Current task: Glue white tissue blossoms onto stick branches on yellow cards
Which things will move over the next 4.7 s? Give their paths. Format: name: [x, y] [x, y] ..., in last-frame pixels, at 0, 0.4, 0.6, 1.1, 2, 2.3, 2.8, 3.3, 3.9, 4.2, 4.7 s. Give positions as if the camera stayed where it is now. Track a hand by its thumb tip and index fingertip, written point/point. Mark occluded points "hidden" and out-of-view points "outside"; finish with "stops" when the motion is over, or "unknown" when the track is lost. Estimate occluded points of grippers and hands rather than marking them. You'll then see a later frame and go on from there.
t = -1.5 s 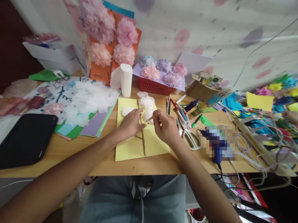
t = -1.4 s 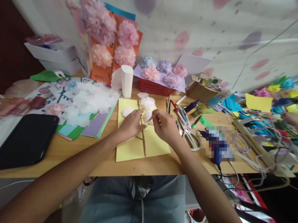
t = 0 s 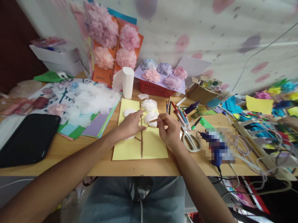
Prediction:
pointed wooden stick: [156, 120] [153, 121] [156, 120] [164, 117] [161, 117] [166, 116] [155, 124] [141, 142] [143, 144] stops
blue hot glue gun: [214, 143] [214, 143] [214, 143] [214, 143] [214, 143] [214, 143] [214, 143] [214, 143] [214, 143] [214, 145] [188, 129]
left hand: [144, 128]/[146, 113] [144, 128]/[146, 114] [144, 128]/[145, 114] [144, 128]/[144, 114] [145, 127]/[146, 114] [145, 127]/[146, 114] [130, 101]/[130, 105] [97, 104]/[99, 101] [99, 104]/[98, 101] [125, 106]/[125, 103] [137, 121]/[138, 117]
right hand: [159, 120]/[157, 124] [155, 121]/[154, 125] [160, 120]/[157, 123] [170, 116]/[166, 119] [164, 117]/[161, 121] [169, 116]/[166, 119] [158, 131]/[153, 129] [146, 148]/[140, 144] [238, 170]/[243, 169] [207, 147]/[210, 150] [184, 134]/[184, 141]

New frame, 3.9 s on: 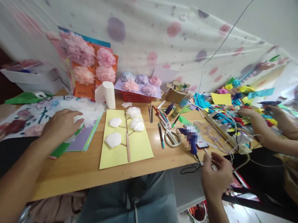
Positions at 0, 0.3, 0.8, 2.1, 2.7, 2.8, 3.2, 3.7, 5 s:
blue hot glue gun: [190, 136] [190, 136] [164, 127] [155, 128] [152, 128] [151, 127] [149, 126] stops
left hand: [83, 117]/[82, 115] [108, 116]/[109, 113] [123, 127]/[123, 124] [137, 124]/[138, 124] [133, 125]/[135, 127] stops
right hand: [206, 152]/[211, 151] [185, 140]/[189, 142] [161, 131]/[164, 137] [152, 131]/[152, 135] [150, 131]/[151, 135] [150, 131]/[150, 134] [148, 130]/[149, 133] stops

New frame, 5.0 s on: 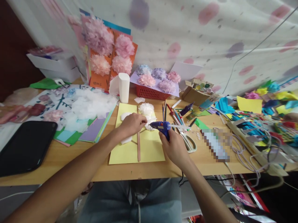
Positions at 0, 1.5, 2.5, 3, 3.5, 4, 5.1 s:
blue hot glue gun: [162, 128] [159, 128] [165, 128] [160, 128] [160, 128] [161, 130] [209, 141]

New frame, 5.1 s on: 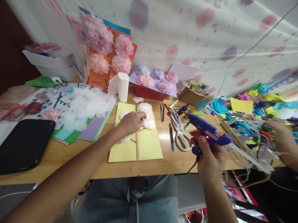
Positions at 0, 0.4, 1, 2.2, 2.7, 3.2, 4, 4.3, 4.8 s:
blue hot glue gun: [204, 139] [221, 143] [234, 157] [204, 141] [204, 143] [205, 140] stops
small white tissue piece: hidden hidden hidden hidden hidden hidden [126, 104] [137, 112] [138, 116]
left hand: [141, 120]/[145, 120] [142, 116]/[144, 117] [193, 135]/[190, 126] unknown

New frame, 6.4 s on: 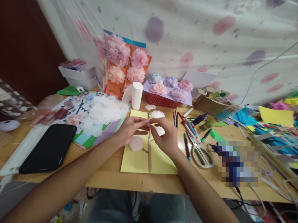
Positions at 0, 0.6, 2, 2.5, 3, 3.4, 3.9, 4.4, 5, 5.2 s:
pointed wooden stick: [149, 155] [149, 155] [149, 155] [149, 155] [149, 155] [149, 155] [149, 155] [149, 155] [159, 156] [195, 144]
small white tissue piece: [149, 123] [149, 123] [152, 123] [152, 123] [152, 124] [152, 123] [151, 123] [150, 123] [153, 126] [155, 129]
left hand: [151, 121]/[150, 124] [148, 121]/[149, 122] [153, 123]/[151, 124] [151, 122]/[149, 124] [152, 122]/[151, 124] [153, 123]/[151, 124] [154, 125]/[151, 124] [154, 124]/[150, 124] [155, 129]/[153, 128] [155, 130]/[153, 130]
right hand: [153, 126]/[150, 124] [153, 125]/[152, 121] [155, 125]/[152, 127] [156, 124]/[155, 123] [152, 125]/[152, 127] [153, 126]/[153, 127] [154, 126]/[152, 128] [163, 148]/[155, 146] [162, 170]/[159, 170] [199, 149]/[199, 148]

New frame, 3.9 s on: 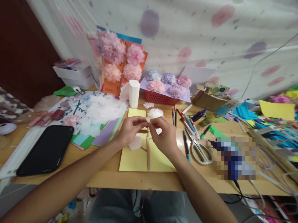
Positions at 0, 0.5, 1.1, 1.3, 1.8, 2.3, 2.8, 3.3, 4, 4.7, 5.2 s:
pointed wooden stick: [149, 153] [149, 153] [158, 154] [193, 141] [178, 137] [178, 138] [178, 139] [178, 140] [182, 144] [176, 118] [178, 122]
small white tissue piece: [149, 121] [148, 121] [151, 124] [153, 126] [154, 129] [155, 130] [155, 131] [156, 134] [161, 137] [160, 131] [160, 130]
left hand: [151, 123]/[148, 122] [151, 122]/[147, 122] [153, 127]/[150, 126] [152, 128]/[151, 128] [154, 131]/[153, 130] [154, 133]/[154, 131] [154, 133]/[154, 132] [155, 135]/[153, 134] [160, 140]/[159, 140] [153, 135]/[155, 135] [155, 134]/[156, 126]
right hand: [151, 124]/[149, 126] [161, 145]/[153, 144] [160, 168]/[157, 168] [196, 146]/[197, 145] [184, 140]/[184, 139] [184, 142]/[186, 141] [184, 142]/[184, 141] [182, 142]/[183, 141] [171, 141]/[168, 141] [164, 124]/[163, 126] [167, 123]/[168, 125]

